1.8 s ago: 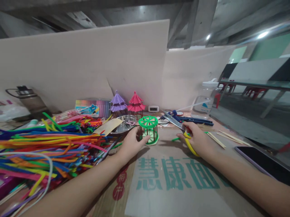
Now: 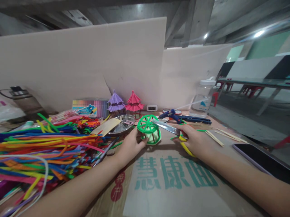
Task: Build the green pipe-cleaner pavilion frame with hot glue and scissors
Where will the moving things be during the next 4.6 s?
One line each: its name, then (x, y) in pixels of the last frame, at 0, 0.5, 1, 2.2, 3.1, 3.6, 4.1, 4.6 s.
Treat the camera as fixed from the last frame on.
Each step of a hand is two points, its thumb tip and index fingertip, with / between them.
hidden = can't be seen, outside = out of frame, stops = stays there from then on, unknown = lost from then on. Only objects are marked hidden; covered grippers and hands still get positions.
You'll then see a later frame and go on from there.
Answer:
green pipe-cleaner pavilion frame: (149, 130) (150, 131) (151, 133) (151, 134) (153, 134) (154, 135) (151, 132) (153, 133)
red and yellow handled scissors: (178, 133) (178, 132) (178, 131) (179, 130) (181, 129) (181, 129) (183, 128) (178, 132)
right hand: (175, 135)/(175, 128) (174, 136)/(173, 127) (176, 137)/(173, 126) (176, 136)/(177, 127) (181, 134)/(179, 127) (182, 134)/(179, 127) (177, 132)/(179, 126) (175, 137)/(173, 128)

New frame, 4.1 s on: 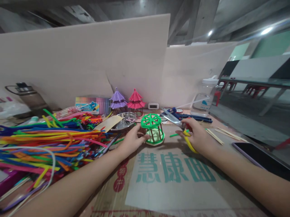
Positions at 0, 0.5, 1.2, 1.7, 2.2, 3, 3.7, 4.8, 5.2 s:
red and yellow handled scissors: (183, 126) (179, 130) (178, 130) (178, 131) (178, 131) (178, 130) (179, 129) (180, 131) (181, 127)
right hand: (177, 130)/(180, 124) (175, 135)/(174, 125) (177, 135)/(173, 126) (175, 135)/(174, 126) (175, 135)/(173, 125) (176, 134)/(174, 125) (176, 134)/(175, 123) (178, 135)/(176, 127) (176, 132)/(178, 124)

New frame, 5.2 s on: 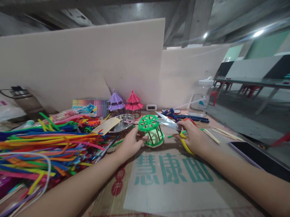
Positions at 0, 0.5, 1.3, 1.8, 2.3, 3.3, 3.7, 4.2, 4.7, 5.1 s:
red and yellow handled scissors: (179, 128) (176, 131) (177, 133) (180, 123) (178, 128) (178, 129) (175, 131) (175, 131) (175, 131) (176, 133)
right hand: (174, 133)/(176, 125) (173, 136)/(172, 126) (175, 138)/(174, 129) (176, 130)/(178, 121) (180, 133)/(177, 125) (172, 134)/(174, 126) (172, 136)/(172, 128) (172, 136)/(172, 128) (173, 135)/(173, 129) (174, 137)/(172, 130)

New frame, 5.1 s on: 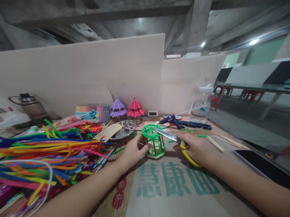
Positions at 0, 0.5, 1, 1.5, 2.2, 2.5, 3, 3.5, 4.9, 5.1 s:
green pipe-cleaner pavilion frame: (154, 141) (153, 140) (154, 141) (153, 140) (150, 135) (150, 135) (151, 137) (152, 138) (151, 141) (150, 141)
left hand: (150, 144)/(148, 141) (149, 143)/(147, 141) (149, 144)/(148, 141) (150, 143)/(148, 140) (149, 142)/(146, 136) (148, 142)/(145, 137) (149, 143)/(146, 138) (149, 142)/(147, 140) (145, 139)/(144, 131) (144, 138)/(144, 130)

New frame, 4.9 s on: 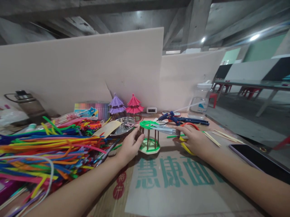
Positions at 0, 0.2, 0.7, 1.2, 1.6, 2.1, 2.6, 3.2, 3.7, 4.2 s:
right hand: (176, 137)/(173, 128) (176, 138)/(173, 127) (178, 135)/(177, 128) (178, 135)/(179, 130) (176, 136)/(179, 129) (173, 139)/(171, 129) stops

